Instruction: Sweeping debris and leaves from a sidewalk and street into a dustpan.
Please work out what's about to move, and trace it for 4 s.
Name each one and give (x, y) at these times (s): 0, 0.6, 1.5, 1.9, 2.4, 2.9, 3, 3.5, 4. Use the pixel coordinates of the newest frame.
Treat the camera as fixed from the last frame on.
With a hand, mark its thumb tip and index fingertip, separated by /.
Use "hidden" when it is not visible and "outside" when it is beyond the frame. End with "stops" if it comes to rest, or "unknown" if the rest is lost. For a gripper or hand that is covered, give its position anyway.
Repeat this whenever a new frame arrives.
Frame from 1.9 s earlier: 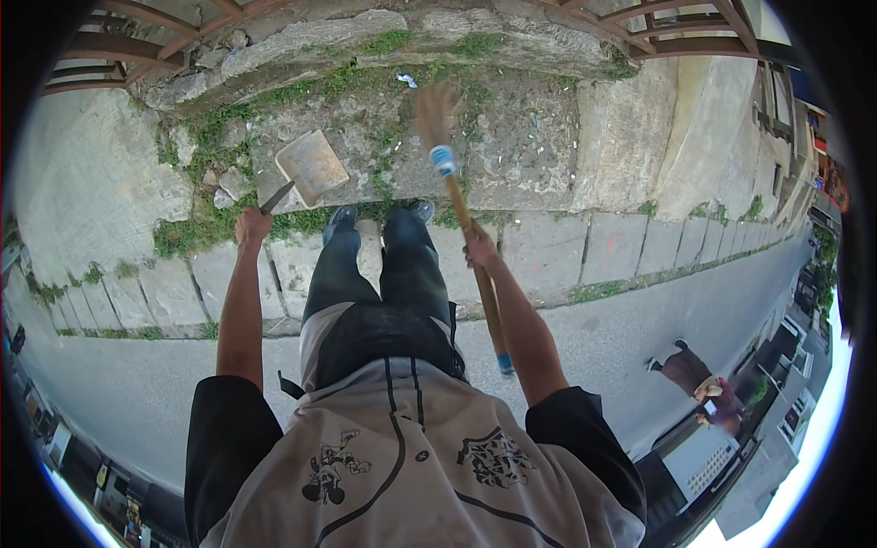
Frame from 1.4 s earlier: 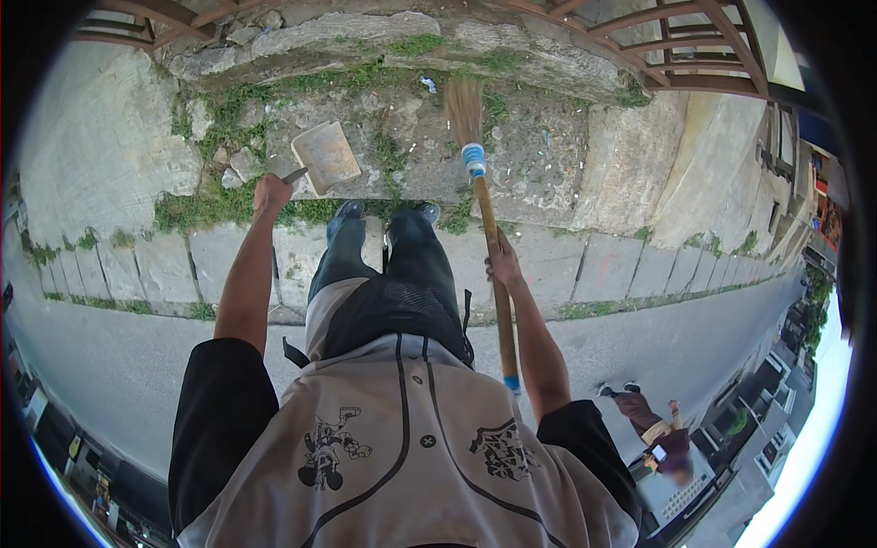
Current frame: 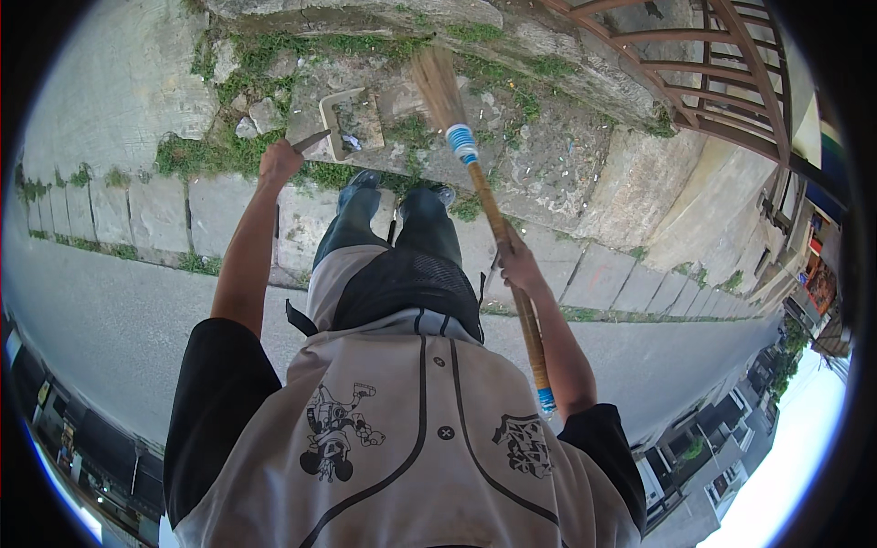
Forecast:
stick broom with wooden handle and blue bands: (491, 208) (406, 255) (377, 274) (428, 273) (425, 192) (405, 220) (412, 207) (375, 233) (374, 218)
beige long-handled dustpan: (349, 125) (334, 126) (332, 129) (322, 132) (303, 137) (298, 139) (300, 139) (282, 146) (277, 170)
left hand: (296, 151)/(285, 150) (285, 148)/(278, 143) (284, 156)/(277, 150) (252, 164)/(246, 165) (241, 191)/(242, 202) (244, 196)/(246, 203) (243, 199)/(246, 206) (244, 206)/(248, 218) (261, 212)/(262, 223)
right hand: (499, 245)/(504, 224) (416, 286)/(421, 268) (388, 303)/(395, 280) (434, 315)/(443, 295) (421, 208)/(434, 190) (411, 255)/(419, 227) (410, 229)/(421, 204) (397, 270)/(401, 239) (392, 240)/(391, 219)

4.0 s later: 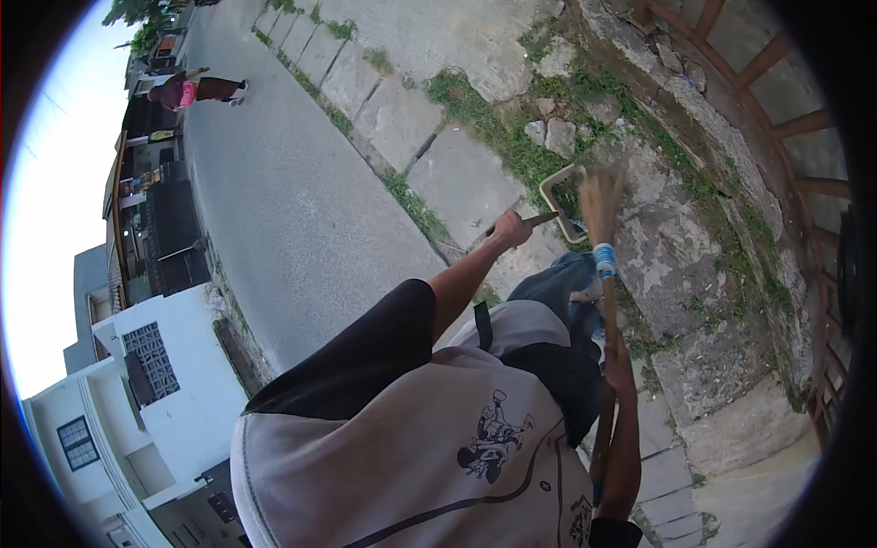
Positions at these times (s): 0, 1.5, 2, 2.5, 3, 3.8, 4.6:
stick broom with wooden handle and blue bands: (610, 315) (618, 313) (632, 273) (629, 345) (614, 342) (653, 395) (663, 429)
beige long-handled dustpan: (566, 203) (566, 200) (574, 201) (566, 200) (567, 201) (595, 235) (694, 306)
left hand: (527, 221)/(517, 229) (511, 233)/(507, 243) (513, 228)/(510, 240) (510, 232)/(506, 243) (515, 227)/(509, 238) (506, 253)/(503, 252) (658, 292)/(649, 282)
right hand: (610, 345)/(618, 327) (618, 326)/(626, 307) (629, 285)/(639, 268) (628, 373)/(636, 354) (618, 355)/(618, 341) (640, 424)/(649, 411) (658, 440)/(662, 431)

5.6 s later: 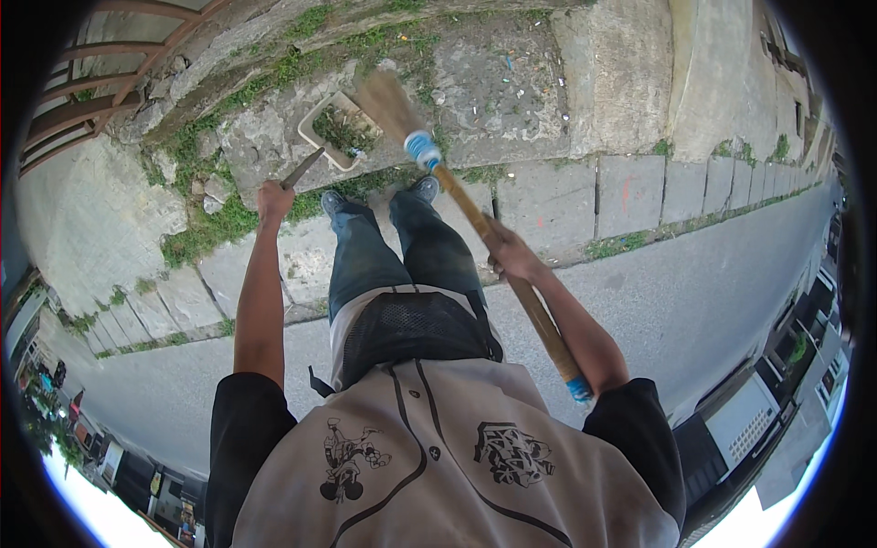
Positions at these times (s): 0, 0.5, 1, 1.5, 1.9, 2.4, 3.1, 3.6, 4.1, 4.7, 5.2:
stick broom with wooden handle and blue bands: (473, 219) (456, 228) (446, 194) (473, 201) (408, 235) (409, 207) (479, 244) (595, 228) (517, 245) (548, 235) (567, 205)
beige long-handled dustpan: (337, 133) (330, 136) (326, 136) (309, 158) (281, 178) (280, 177) (309, 158) (429, 102) (463, 96) (469, 100) (440, 140)
left hand: (286, 184)/(282, 189) (289, 185)/(284, 189) (286, 196)/(281, 198) (263, 224)/(266, 229) (254, 227)/(253, 232) (257, 226)/(253, 229) (262, 216)/(260, 219) (354, 131)/(343, 131) (413, 106)/(402, 99) (399, 115)/(385, 113) (355, 173)/(349, 181)
right hand: (485, 234)/(483, 216) (467, 237)/(463, 219) (449, 205)/(447, 190) (480, 226)/(482, 202) (411, 243)/(411, 232) (406, 227)/(416, 204) (483, 277)/(492, 253) (595, 227)/(599, 216) (526, 258)/(523, 245) (552, 243)/(553, 231) (567, 214)/(572, 201)

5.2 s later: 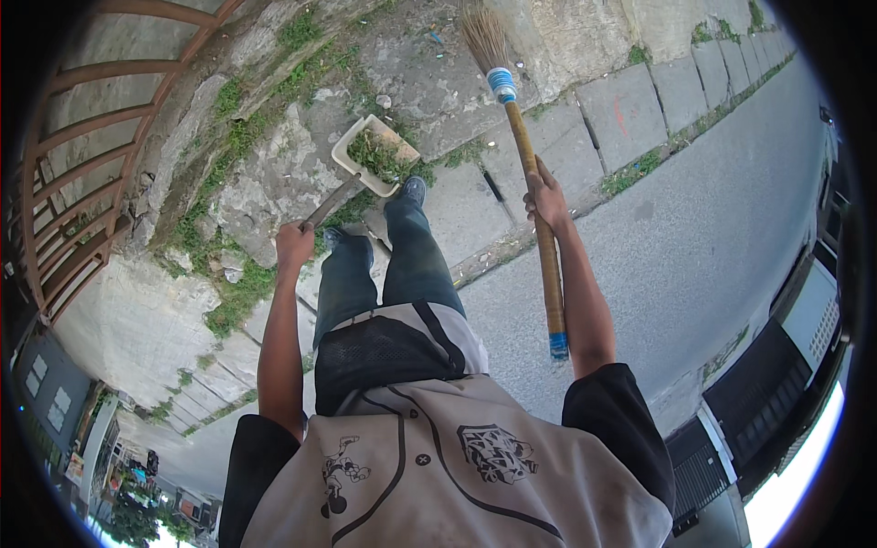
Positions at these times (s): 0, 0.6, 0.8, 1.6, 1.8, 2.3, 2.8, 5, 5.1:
stick broom with wooden handle and blue bands: (529, 164) (476, 278) (517, 248) (405, 322) (406, 328) (395, 338) (431, 272) (341, 275) (340, 277)
beige long-handled dustpan: (374, 156) (357, 175) (363, 175) (307, 214) (302, 224) (295, 227) (285, 239) (267, 256) (267, 257)
left hand: (309, 223)/(310, 230) (323, 225)/(318, 232) (313, 243)/(310, 247) (277, 265)/(272, 267) (274, 264)/(269, 266) (295, 250)/(290, 250) (250, 305)/(253, 308) (250, 325)/(256, 330) (251, 323)/(257, 328)
right hand: (530, 175)/(534, 157) (488, 301)/(487, 280) (522, 273)/(523, 250) (413, 330)/(416, 313) (411, 343)/(417, 321) (400, 348)/(406, 327) (427, 283)/(433, 262) (342, 285)/(345, 261) (340, 289)/(343, 268)

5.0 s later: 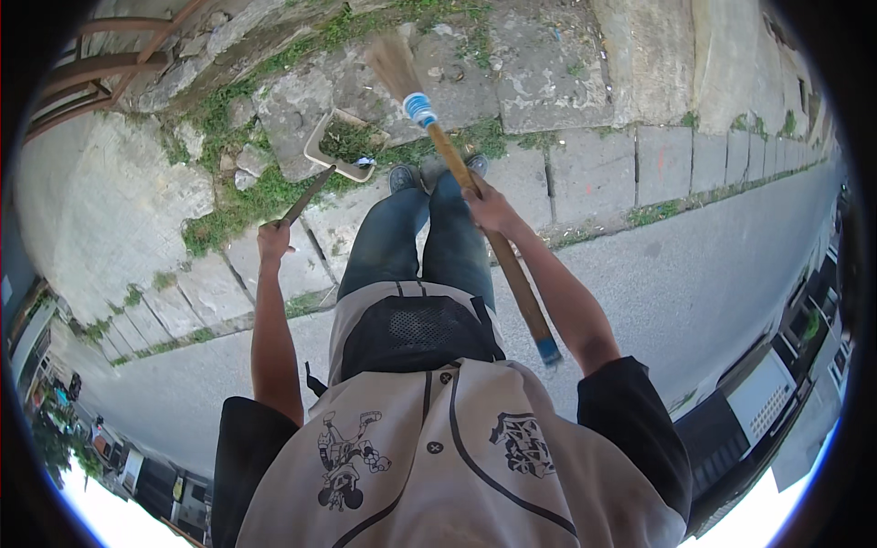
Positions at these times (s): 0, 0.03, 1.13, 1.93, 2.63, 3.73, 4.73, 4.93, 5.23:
stick broom with wooden handle and blue bands: (465, 182) (460, 185) (492, 241) (497, 247) (509, 231) (556, 159) (504, 221) (527, 231) (537, 250)
beige long-handled dustpan: (344, 145) (343, 146) (332, 149) (354, 133) (350, 132) (385, 91) stops
left hand: (284, 220)/(286, 231) (287, 218)/(288, 229) (287, 204)/(285, 213) (311, 174)/(303, 181) (291, 174)/(287, 182) (330, 121)/(317, 124) (336, 119)/(323, 122) (343, 110)/(327, 113) (342, 114)/(326, 119)
right hand: (468, 191)/(470, 171) (460, 195)/(461, 179) (510, 272)/(502, 251) (506, 268)/(504, 250) (525, 261)/(524, 240) (562, 172)/(555, 184) (514, 231)/(514, 250) (549, 251)/(546, 274) (564, 279)/(566, 296)

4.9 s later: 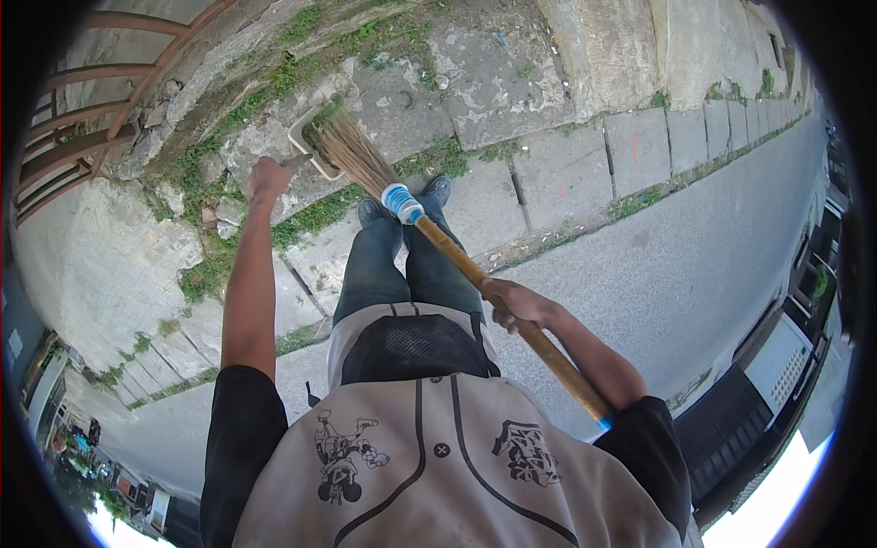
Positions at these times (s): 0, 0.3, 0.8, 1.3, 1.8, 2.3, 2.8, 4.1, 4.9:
stick broom with wooden handle and blue bands: (463, 263) (474, 282) (449, 160) (450, 264) (476, 260) (525, 264) (613, 219) (633, 159) (620, 202)
beige long-handled dustpan: (323, 141) (325, 143) (307, 171) (307, 177) (311, 177) (348, 139) (458, 87) (516, 97) (486, 116)
left hand: (287, 167)/(275, 171) (286, 171)/(275, 176) (265, 236)/(270, 244) (284, 223)/(287, 232) (288, 244)/(293, 251) (304, 263)/(306, 254) (373, 189)/(372, 183) (481, 133)/(473, 147) (440, 160)/(430, 166)
right hand: (486, 281)/(489, 303) (502, 309)/(512, 322) (452, 168)/(458, 149) (466, 285)/(461, 255) (494, 287)/(493, 257) (533, 303)/(538, 278) (617, 226)/(615, 213) (631, 158)/(627, 151) (623, 212)/(619, 201)

